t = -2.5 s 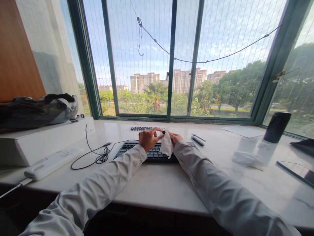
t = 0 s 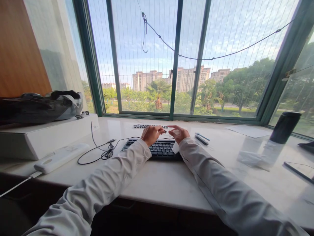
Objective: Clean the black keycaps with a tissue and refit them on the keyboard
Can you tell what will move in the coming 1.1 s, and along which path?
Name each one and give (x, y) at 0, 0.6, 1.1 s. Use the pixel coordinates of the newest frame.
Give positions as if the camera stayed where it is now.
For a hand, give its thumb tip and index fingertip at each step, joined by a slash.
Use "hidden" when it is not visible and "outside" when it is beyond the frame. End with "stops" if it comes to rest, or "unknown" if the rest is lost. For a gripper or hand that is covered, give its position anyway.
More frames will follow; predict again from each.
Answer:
black keycap: (165, 132) (167, 130) (151, 136)
left hand: (165, 131)/(164, 132) (169, 132)/(169, 129) (153, 139)/(154, 136)
right hand: (169, 132)/(168, 128) (168, 130)/(168, 132) (164, 133)/(164, 136)

